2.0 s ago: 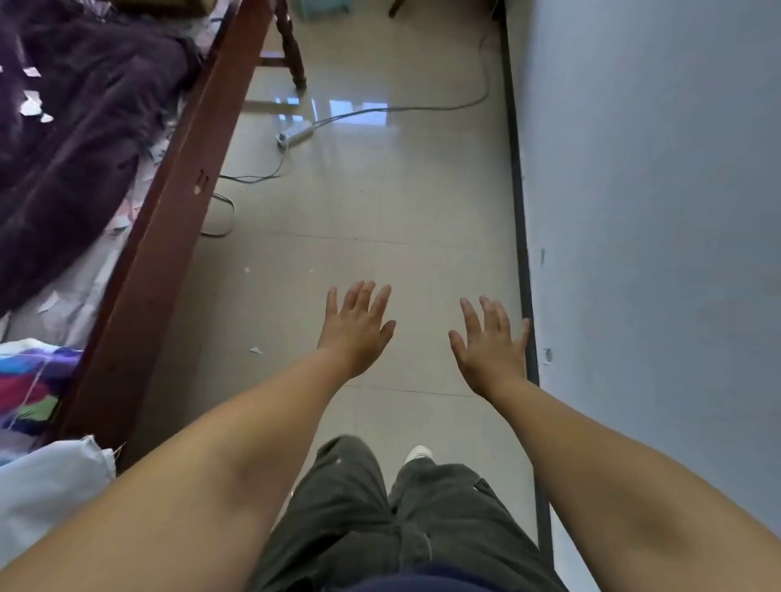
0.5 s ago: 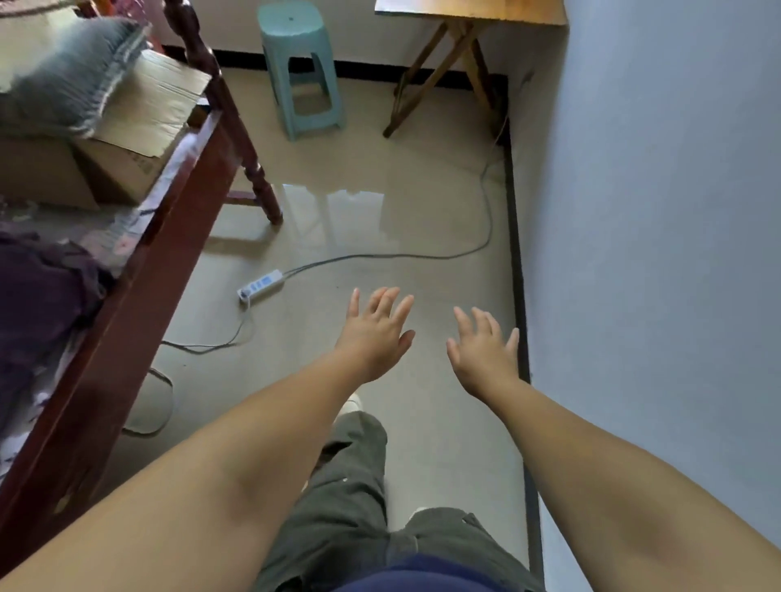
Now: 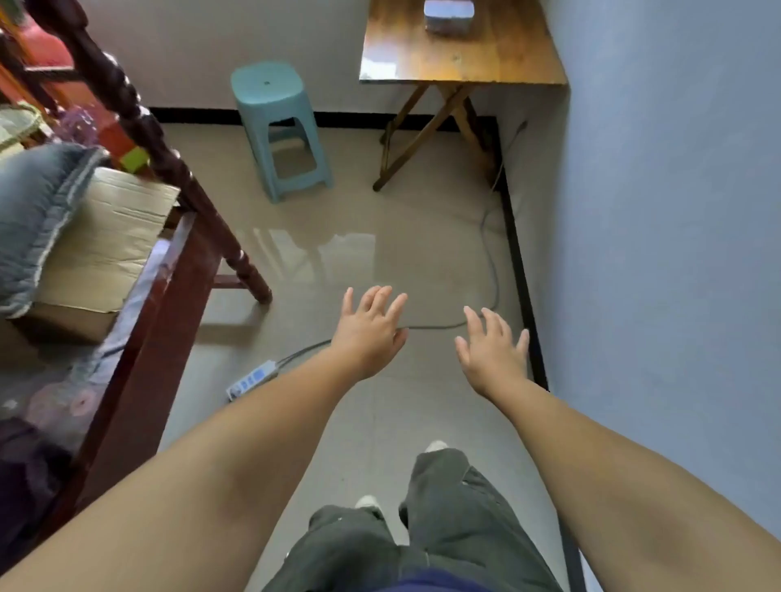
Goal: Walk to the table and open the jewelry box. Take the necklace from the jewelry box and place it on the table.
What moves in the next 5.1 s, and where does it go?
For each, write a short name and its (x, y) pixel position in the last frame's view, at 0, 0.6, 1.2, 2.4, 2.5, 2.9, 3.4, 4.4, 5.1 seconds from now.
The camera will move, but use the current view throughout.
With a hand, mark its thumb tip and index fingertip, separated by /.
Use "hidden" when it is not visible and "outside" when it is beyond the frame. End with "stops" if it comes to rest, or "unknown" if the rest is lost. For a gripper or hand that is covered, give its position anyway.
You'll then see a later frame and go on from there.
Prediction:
silver necklace with white heart pendant: hidden hidden hidden hidden hidden (433, 15) (433, 15) outside (480, 45)
left hand: (405, 323)/(400, 289) (431, 165)/(424, 148) (459, 60)/(455, 49) (429, 21)/(426, 15) (427, 18)/(427, 13) (425, 20)/(422, 19) (426, 20)/(423, 18) outside (478, 18)/(472, 25)
right hand: (462, 335)/(470, 306) (486, 176)/(490, 163) (503, 65)/(509, 60) (447, 27)/(444, 16) (449, 12)/(446, 6) outside outside/(432, 2) outside (484, 50)/(484, 45)

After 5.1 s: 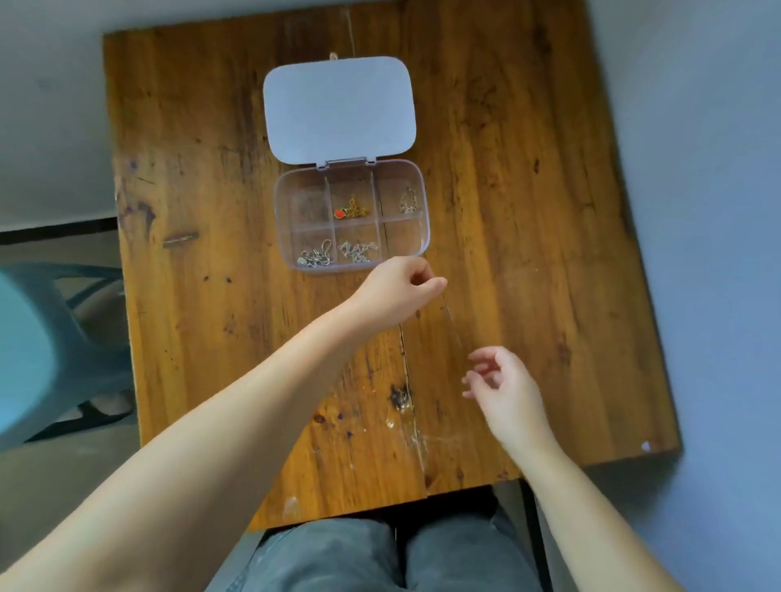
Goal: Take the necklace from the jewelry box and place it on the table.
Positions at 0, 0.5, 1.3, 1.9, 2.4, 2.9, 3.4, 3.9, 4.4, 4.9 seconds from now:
silver necklace with white heart pendant: (454, 330) (448, 346) (446, 337) stops
gold necklace with red pendant: (350, 210) (350, 210) (342, 201) (335, 193) (331, 193) (406, 240) (472, 292) (478, 345) stops
thin necklace with flower pendant: (409, 201) (409, 201) (409, 201) (409, 201) (409, 201) (409, 201) (409, 201) (409, 201) (436, 214) (468, 229)
left hand: (444, 277)/(429, 296) (441, 295)/(437, 281) (315, 272)/(308, 267) (313, 272)/(309, 268) (316, 269)/(310, 265) (410, 264)/(421, 234) (462, 260)/(471, 280) (481, 287)/(476, 276) (358, 264)/(358, 254) (359, 259)/(359, 260)
right hand: (469, 370)/(467, 355) (458, 388)/(466, 369) (332, 208)/(340, 200) (337, 206)/(339, 179) (345, 201)/(351, 209) (400, 220)/(404, 226) (502, 347)/(497, 348) (489, 365)/(488, 361) (399, 195)/(382, 186) (409, 194)/(404, 206)

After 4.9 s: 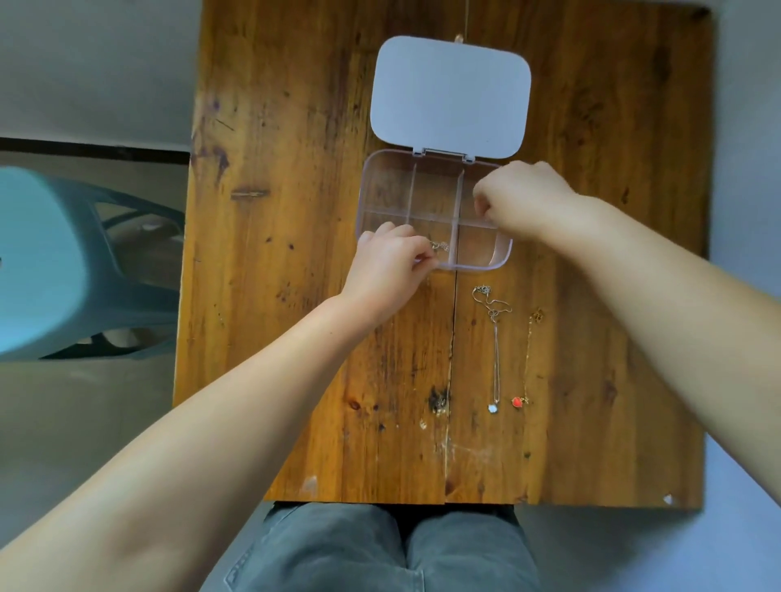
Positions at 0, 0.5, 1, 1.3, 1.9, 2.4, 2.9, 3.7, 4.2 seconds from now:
thin necklace with flower pendant: (564, 251) (612, 282) (579, 373) (568, 363) (573, 384) stops
silver necklace with round pale pendant: (389, 242) (389, 242) (389, 242) (389, 242) (389, 242) (371, 243) (598, 293) (615, 342) (614, 404)
left hand: (433, 255)/(431, 256) (590, 260)/(564, 298) (614, 307)/(590, 308) (586, 305)/(582, 290) (364, 268)/(363, 234) (365, 261)/(354, 216) (568, 246)/(547, 279) (544, 276)/(555, 251) (389, 257)/(390, 255)
right hand: (498, 199)/(487, 210) (636, 291)/(646, 288) (562, 407)/(560, 409) (548, 404)/(556, 403) (397, 231)/(383, 225) (365, 246)/(364, 240) (635, 315)/(637, 311) (611, 358)/(607, 358) (416, 239)/(415, 241)

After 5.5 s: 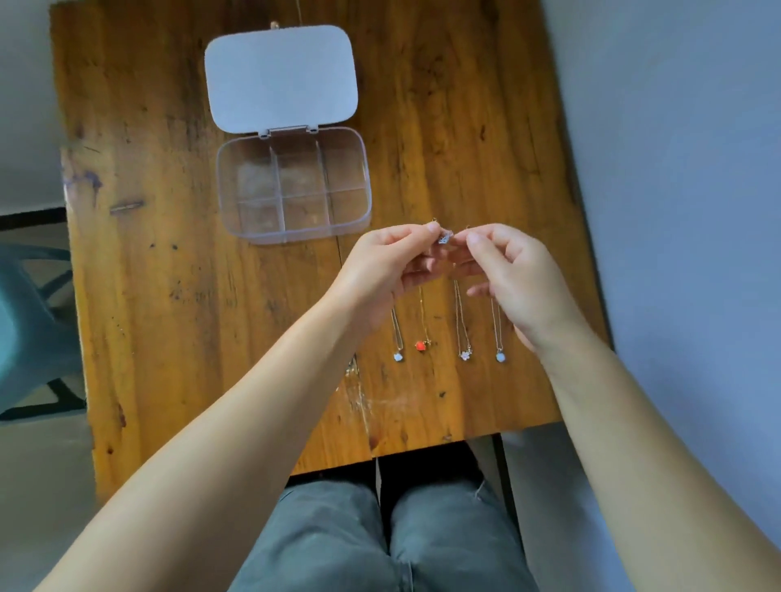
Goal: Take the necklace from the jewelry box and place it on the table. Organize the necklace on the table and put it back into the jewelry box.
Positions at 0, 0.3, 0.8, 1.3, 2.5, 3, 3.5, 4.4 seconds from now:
silver necklace with white heart pendant: (397, 327) (397, 327) (397, 327) (397, 327) (388, 303) (276, 190) (234, 135) (255, 183)
silver necklace with small metal pendant: (443, 239) (515, 264) (568, 272) (537, 289) (531, 319) stops
left hand: (437, 229)/(454, 244) (508, 252)/(520, 259) (512, 239)/(528, 250) (512, 222)/(527, 230) (385, 346)/(381, 341) (232, 205)/(232, 202) (209, 138)/(219, 135) (390, 301)/(387, 299)
right hand: (470, 231)/(450, 238) (516, 263)/(505, 261) (606, 295)/(603, 298) (549, 353)/(546, 346) (376, 264)/(382, 267) (293, 120)/(281, 125) (218, 61)/(210, 61) (431, 235)/(424, 234)

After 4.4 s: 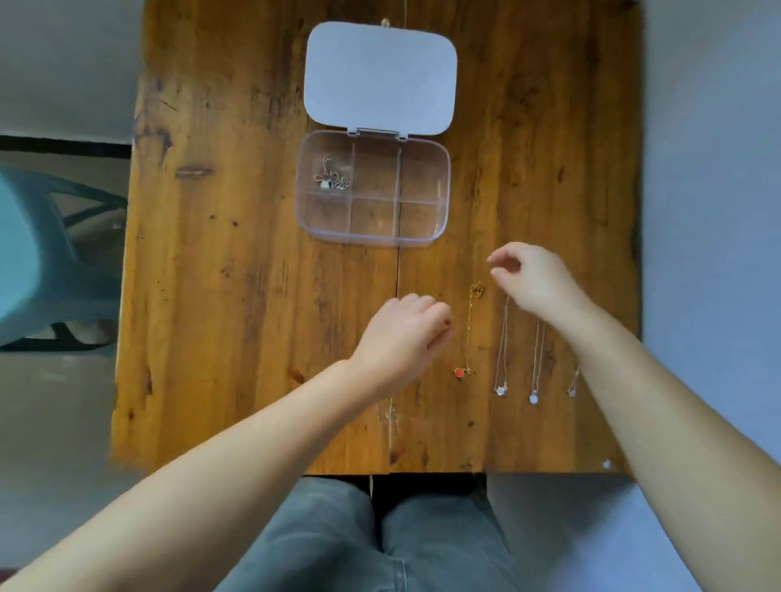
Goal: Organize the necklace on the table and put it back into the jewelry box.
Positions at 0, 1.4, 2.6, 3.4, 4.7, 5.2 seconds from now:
gold necklace with red pendant: (469, 330) (378, 178) stops
silver necklace with round pale pendant: (537, 356) (537, 356) (563, 334) (321, 221) (325, 226) (325, 226)
silver necklace with small metal pendant: (574, 381) (574, 381) (574, 381) (574, 381) (581, 317) (594, 276)
left hand: (447, 327)/(443, 324) (365, 173)/(368, 179) (531, 396)/(538, 390) (306, 215)/(310, 217) (558, 389)/(583, 366) (599, 306)/(592, 306)
right hand: (494, 267)/(486, 263) (385, 161)/(378, 160) (577, 285)/(571, 290) (337, 191)/(322, 189) (591, 291)/(585, 296) (601, 238)/(583, 227)

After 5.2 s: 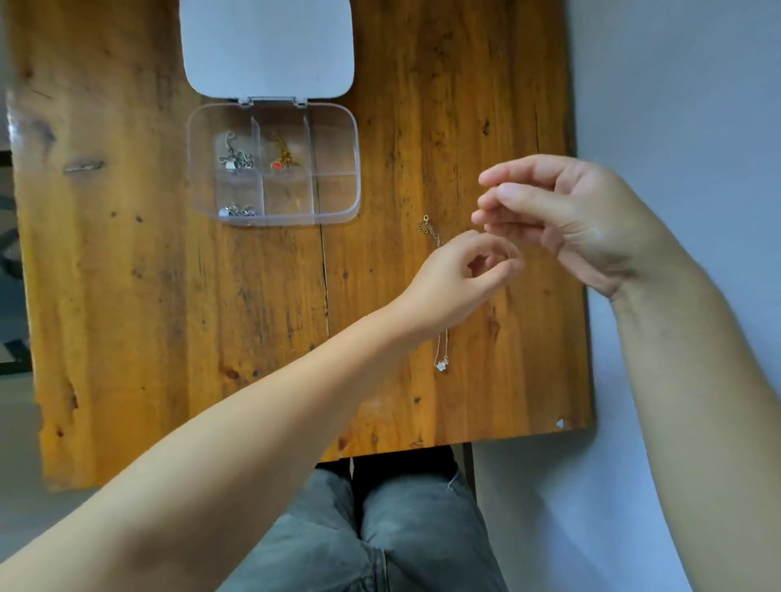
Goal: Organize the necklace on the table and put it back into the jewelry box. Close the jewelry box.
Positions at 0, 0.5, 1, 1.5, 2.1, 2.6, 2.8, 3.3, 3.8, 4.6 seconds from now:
clear jewelry box with white lid: (273, 134) (273, 134) (273, 134) (273, 134) (273, 134) (273, 134) (273, 134) (273, 134) (290, 139) (283, 163)
thin necklace with flower pendant: (441, 299) (441, 299) (441, 299) (441, 299) (449, 315) (560, 291) (556, 284) hidden hidden hidden
silver necklace with small metal pendant: (498, 232) (288, 170) (289, 207) (285, 209) (285, 209) (285, 209) (285, 209) (285, 209) (285, 209) hidden
left hand: (516, 263)/(511, 265) (261, 180)/(273, 192) (263, 202)/(273, 194) (420, 251)/(433, 223) (445, 235)/(442, 235) (570, 201)/(571, 205) (548, 206)/(550, 213) (367, 137)/(377, 135) (195, 70)/(197, 45) (195, 160)/(194, 128)
right hand: (496, 189)/(477, 179) (295, 130)/(284, 134) (295, 178)/(281, 175) (481, 332)/(469, 324) (446, 366)/(450, 363) (547, 335)/(551, 339) (551, 337)/(554, 339) (522, 219)/(505, 222) (353, 53)/(358, 40) (346, 160)/(345, 139)

